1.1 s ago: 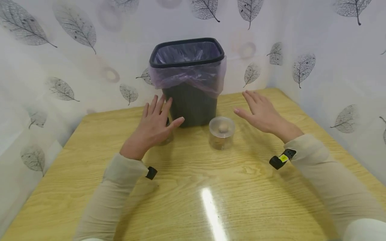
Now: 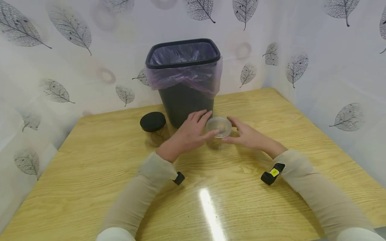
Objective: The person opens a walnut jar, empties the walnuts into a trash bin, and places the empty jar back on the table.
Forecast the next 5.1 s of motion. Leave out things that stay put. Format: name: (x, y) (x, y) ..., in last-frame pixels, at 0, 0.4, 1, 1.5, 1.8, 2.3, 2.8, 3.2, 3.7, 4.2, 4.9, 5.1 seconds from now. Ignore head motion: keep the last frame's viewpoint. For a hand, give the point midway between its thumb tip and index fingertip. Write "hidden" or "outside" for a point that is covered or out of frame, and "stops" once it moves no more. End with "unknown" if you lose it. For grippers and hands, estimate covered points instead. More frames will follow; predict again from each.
wide clear plastic jar: (218, 137) (221, 136) (223, 134) (226, 129) (227, 127) (224, 128) (226, 127) (224, 126) (222, 127) (217, 126) stops
clear plastic lid: (219, 127) (221, 126) (221, 125) (221, 124) (221, 122) (218, 121) (219, 125) (217, 124) (214, 126) (209, 125) stops
left hand: (214, 121) (225, 124) (225, 124) (225, 123) (224, 119) (220, 118) (226, 122) (221, 122) (219, 123) (214, 122) stops
right hand: (225, 127) (218, 131) (219, 129) (217, 127) (217, 127) (216, 129) (220, 127) (218, 128) (217, 127) (213, 125) stops

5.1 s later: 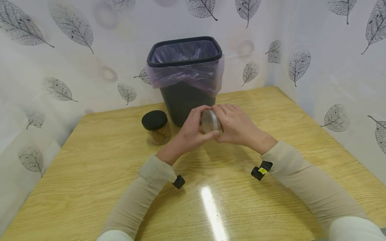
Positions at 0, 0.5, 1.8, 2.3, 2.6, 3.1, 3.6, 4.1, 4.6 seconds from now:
wide clear plastic jar: (218, 123) (217, 123) (219, 123) (220, 122) (221, 120) (222, 115) (226, 105) (232, 92) (235, 79)
clear plastic lid: (209, 123) (209, 122) (196, 130) (199, 142) (198, 142) (195, 143) stops
left hand: (214, 120) (214, 118) (202, 126) (204, 141) (203, 140) (194, 118) (167, 101) (152, 78) (158, 57)
right hand: (214, 123) (213, 123) (218, 123) (220, 122) (221, 120) (222, 116) (226, 105) (231, 94) (235, 82)

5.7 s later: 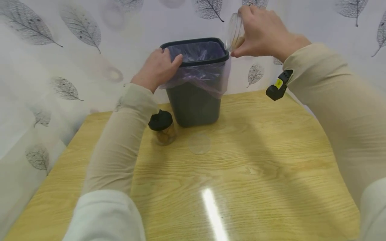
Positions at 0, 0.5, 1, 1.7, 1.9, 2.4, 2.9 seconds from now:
wide clear plastic jar: (236, 33) (231, 35) (227, 36) (223, 38) (221, 39) (220, 41) (220, 42)
right hand: (236, 33) (234, 31) (230, 33) (226, 34) stops

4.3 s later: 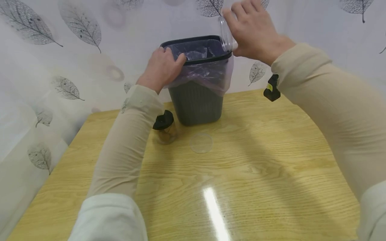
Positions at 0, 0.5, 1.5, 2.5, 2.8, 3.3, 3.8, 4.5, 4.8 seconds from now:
wide clear plastic jar: (227, 33) (243, 29) (253, 62) (248, 88) (247, 95) (245, 105) (242, 111) stops
right hand: (231, 28) (243, 29) (249, 57) (246, 81) (245, 89) (243, 98) (242, 105) (243, 106) (244, 100)

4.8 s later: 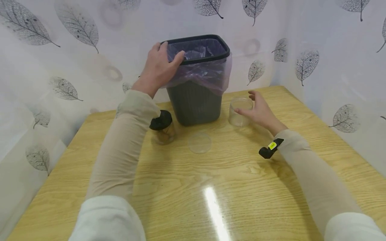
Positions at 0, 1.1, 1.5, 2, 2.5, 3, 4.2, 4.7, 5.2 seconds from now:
small clear jar of walnuts: (164, 133) (164, 133) (164, 133) (164, 133) (164, 133) (168, 130) (182, 125) (195, 125) (197, 126)
black round lid: (160, 120) (160, 120) (160, 120) (160, 120) (161, 119) (163, 118) (173, 118) (189, 118) (190, 119)
left hand: (173, 46) (149, 66) (146, 79) (152, 95) (160, 106) (165, 112) (176, 115) (191, 112) unknown
right hand: (242, 100) (220, 101) (204, 110) (184, 121) (172, 125) (163, 128) (177, 125) (189, 126) (192, 125)

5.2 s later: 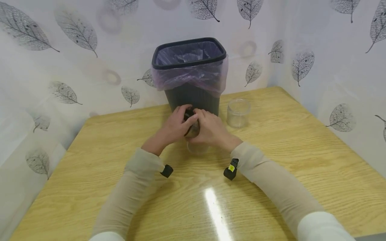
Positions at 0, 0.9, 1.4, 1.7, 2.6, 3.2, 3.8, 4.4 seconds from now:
small clear jar of walnuts: (195, 127) (201, 125) (201, 124) (202, 124) (203, 124) (205, 120) (208, 115) (213, 107)
black round lid: (188, 121) (190, 123) (191, 121) (191, 122) (187, 121) (177, 131) (173, 139) (172, 140)
right hand: (190, 126) (196, 124) (196, 125) (197, 124) (198, 125) (205, 121) (209, 118) (213, 109)

